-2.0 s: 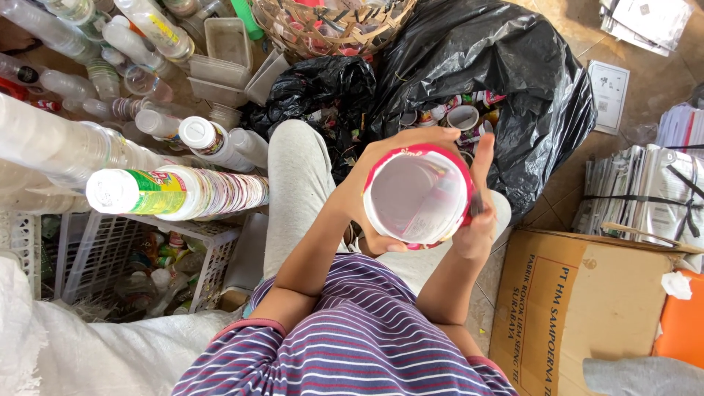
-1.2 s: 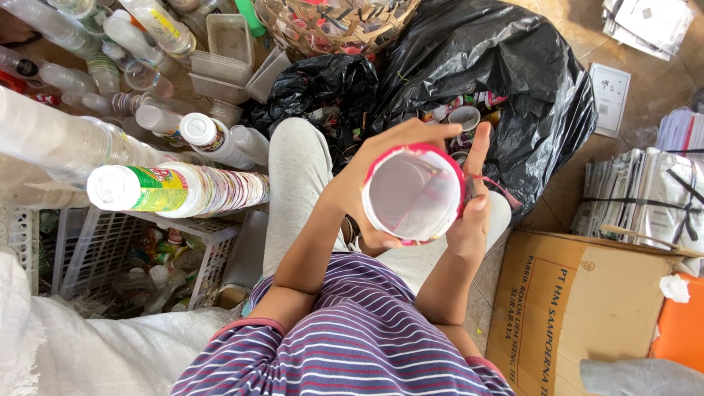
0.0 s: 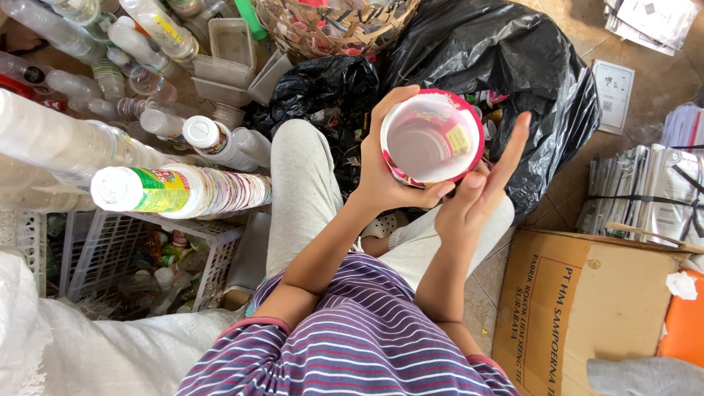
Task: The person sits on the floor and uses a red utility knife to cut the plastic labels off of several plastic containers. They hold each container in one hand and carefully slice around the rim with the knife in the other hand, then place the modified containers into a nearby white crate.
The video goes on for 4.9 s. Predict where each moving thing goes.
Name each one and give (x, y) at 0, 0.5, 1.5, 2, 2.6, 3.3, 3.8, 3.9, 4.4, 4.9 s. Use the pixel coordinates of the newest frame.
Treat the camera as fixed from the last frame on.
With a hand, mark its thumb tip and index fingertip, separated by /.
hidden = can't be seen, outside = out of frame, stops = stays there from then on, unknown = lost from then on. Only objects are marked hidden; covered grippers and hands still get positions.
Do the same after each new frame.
pink and white plastic cup: (430, 139) (432, 149) (410, 147) (370, 128) (350, 130) (370, 139) (393, 162) (395, 161) (403, 161) (405, 168)
red utility knife: (458, 189) (461, 196) (443, 193) (439, 174) (415, 153) (416, 160) (481, 160) (487, 157) (514, 155) (519, 152)
left hand: (449, 187)/(410, 93) (441, 201)/(420, 101) (415, 199)/(407, 101) (382, 177)/(365, 79) (361, 178)/(348, 83) (387, 193)/(348, 110) (419, 202)/(389, 128) (420, 203)/(393, 129) (427, 193)/(413, 129) (426, 205)/(417, 128)
right hand: (481, 176)/(522, 127) (480, 177)/(494, 132) (470, 168)/(493, 114) (411, 165)/(423, 138) (399, 119)/(394, 115) (428, 111)/(407, 89) (428, 156)/(447, 143) (428, 154)/(453, 146) (440, 150)/(476, 145) (441, 156)/(480, 149)

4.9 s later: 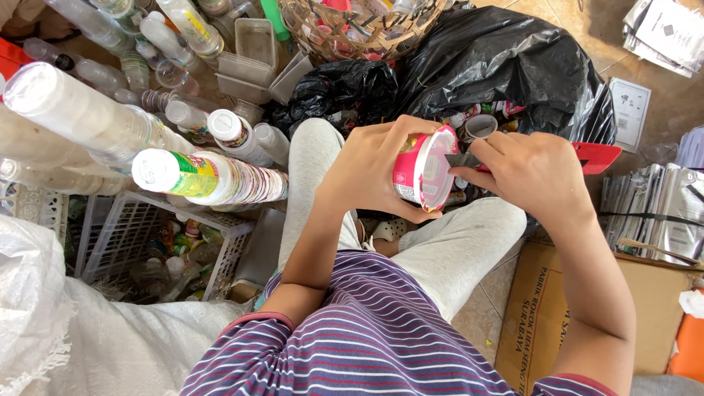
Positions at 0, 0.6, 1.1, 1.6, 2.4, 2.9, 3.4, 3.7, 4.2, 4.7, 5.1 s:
pink and white plastic cup: (422, 167) (435, 170) (432, 175) (436, 178) (434, 175) (432, 174) (426, 175) (413, 179) (359, 143) (375, 152) (398, 141)
red utility knife: (533, 158) (541, 151) (539, 151) (548, 148) (537, 160) (531, 162) (530, 165) (532, 155) (430, 108) (452, 139) (480, 179)
left hand: (440, 205)/(437, 129) (451, 207)/(449, 133) (448, 213)/(448, 139) (449, 216)/(455, 138) (449, 218)/(448, 131) (445, 219)/(444, 132) (437, 219)/(438, 135) (419, 223)/(421, 145) (375, 199)/(346, 103) (387, 198)/(360, 115) (397, 152)/(415, 125)
right hand: (456, 159)/(495, 154) (461, 156)/(499, 150) (459, 165)/(496, 156) (464, 165)/(504, 157) (467, 165)/(485, 142) (466, 159)/(480, 149) (469, 157)/(482, 159) (482, 141)/(488, 147) (415, 115)/(425, 106) (402, 114)/(400, 108) (459, 150)/(453, 141)

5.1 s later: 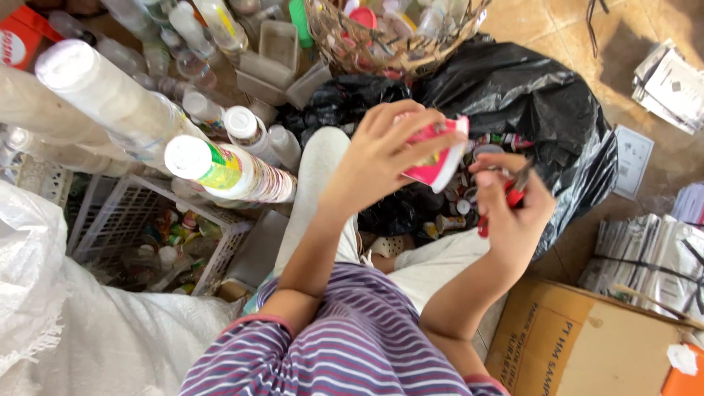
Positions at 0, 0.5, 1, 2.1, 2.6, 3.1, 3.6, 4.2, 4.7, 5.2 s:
pink and white plastic cup: (431, 152) (442, 161) (443, 167) (396, 123) (414, 129) (408, 119) (437, 180) (448, 167) (444, 191) (444, 195)
red utility knife: (506, 198) (501, 208) (497, 206) (467, 157) (477, 177) (456, 192) (500, 220) (477, 228) (481, 232) (473, 245)
left hand: (426, 162)/(454, 138) (433, 152)/(466, 155) (436, 162)/(465, 167) (407, 162)/(382, 100) (424, 156)/(395, 89) (350, 117)/(370, 88) (418, 219)/(437, 124) (454, 222)/(437, 122) (465, 259)/(448, 150) (461, 258)/(439, 155)
right hand: (489, 167)/(484, 158) (472, 180)/(472, 181) (469, 189)/(469, 187) (457, 120)/(450, 119) (440, 160)/(448, 152) (439, 155)/(443, 155) (487, 177)/(473, 181) (473, 251)/(469, 212) (474, 255)/(468, 222) (472, 265)/(465, 236)

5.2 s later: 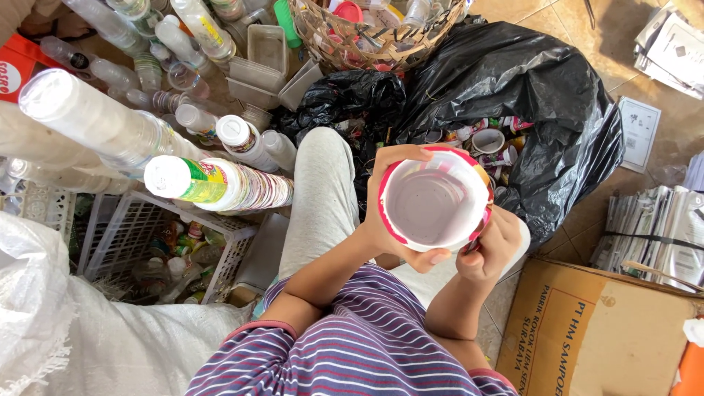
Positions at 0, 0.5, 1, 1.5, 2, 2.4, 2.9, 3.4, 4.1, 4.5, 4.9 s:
pink and white plastic cup: (435, 199) (423, 206) (432, 200) (426, 193) (423, 188) (424, 176) (417, 172) (415, 179) (436, 162) (418, 148) (417, 161)
red utility knife: (473, 244) (516, 226) (524, 221) (527, 220) (524, 224) (522, 221) (524, 212) (516, 210) (514, 229) (524, 217) (511, 203)
left hand: (457, 263)/(427, 158) (456, 251)/(414, 172) (465, 228)/(424, 168) (456, 227)/(415, 163) (452, 228)/(414, 154) (449, 216)/(420, 133) (437, 224)/(426, 120) (431, 234)/(411, 119) (436, 210)/(425, 127) (446, 190)/(425, 128) (435, 219)/(356, 129)
right hand: (472, 266)/(465, 235) (463, 250)/(485, 230) (460, 227)/(486, 216) (466, 226)/(495, 218) (481, 250)/(495, 189) (475, 206)/(471, 198) (476, 211)/(456, 195) (475, 200)/(481, 184) (457, 208)/(472, 189) (477, 186)/(486, 180) (496, 180)/(490, 183)

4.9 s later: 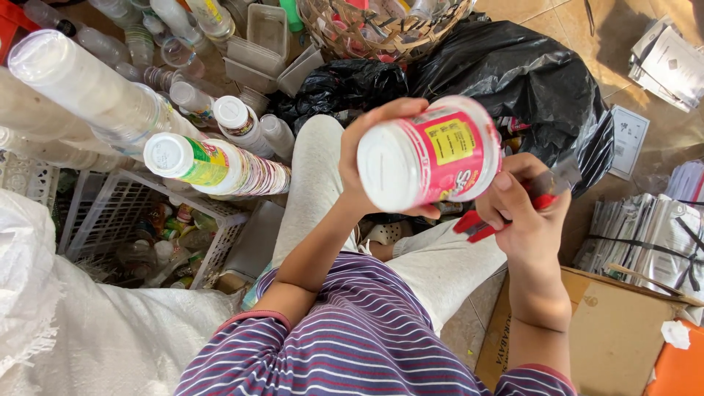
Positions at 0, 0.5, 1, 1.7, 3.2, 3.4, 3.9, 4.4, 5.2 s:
pink and white plastic cup: (429, 154) (410, 163) (402, 170) (398, 171) (414, 185) (412, 184) (414, 192) (399, 195) (408, 188)
red utility knife: (517, 201) (462, 208) (453, 193) (461, 194) (470, 190) (468, 195) (476, 196) (471, 200) (473, 210)
left hand: (442, 214)/(371, 117) (446, 199)/(381, 111) (444, 189)/(367, 132) (450, 196)/(370, 141) (453, 209)/(381, 144) (452, 213)/(389, 147) (452, 224)/(383, 146) (446, 232)/(377, 154) (455, 226)/(394, 143)
right hand: (503, 178)/(496, 180) (477, 223)/(453, 182) (450, 206)/(445, 187) (461, 204)/(453, 186) (466, 197)/(463, 193) (464, 200)/(464, 196) (480, 209)/(461, 192) (490, 209)/(451, 198) (484, 227)/(448, 187)

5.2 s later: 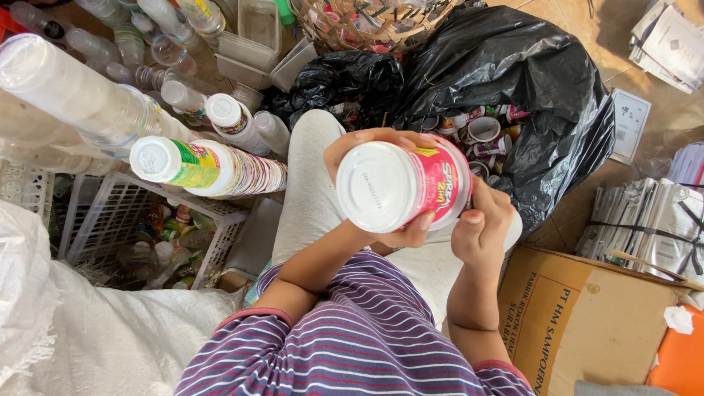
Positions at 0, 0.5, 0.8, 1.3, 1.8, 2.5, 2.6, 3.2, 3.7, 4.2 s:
pink and white plastic cup: (403, 185) (406, 183) (408, 184) (415, 185) (415, 181) (418, 185) (411, 182) (420, 200) stops
left hand: (452, 223)/(387, 139) (442, 216)/(388, 133) (440, 219)/(395, 135) (442, 218)/(404, 132) (443, 215)/(406, 130) (443, 225)/(425, 138) (436, 226)/(420, 137) (418, 257)/(441, 166) (414, 259)/(446, 174) (419, 252)/(449, 166)
right hand: (481, 222)/(445, 182) (481, 216)/(448, 203) (482, 211)/(446, 196) (484, 208)/(447, 191) (488, 194)/(443, 185) (490, 192)/(453, 200) (488, 197)/(449, 208) (482, 196)/(448, 197) (479, 194)/(445, 188) (478, 192)/(451, 205)

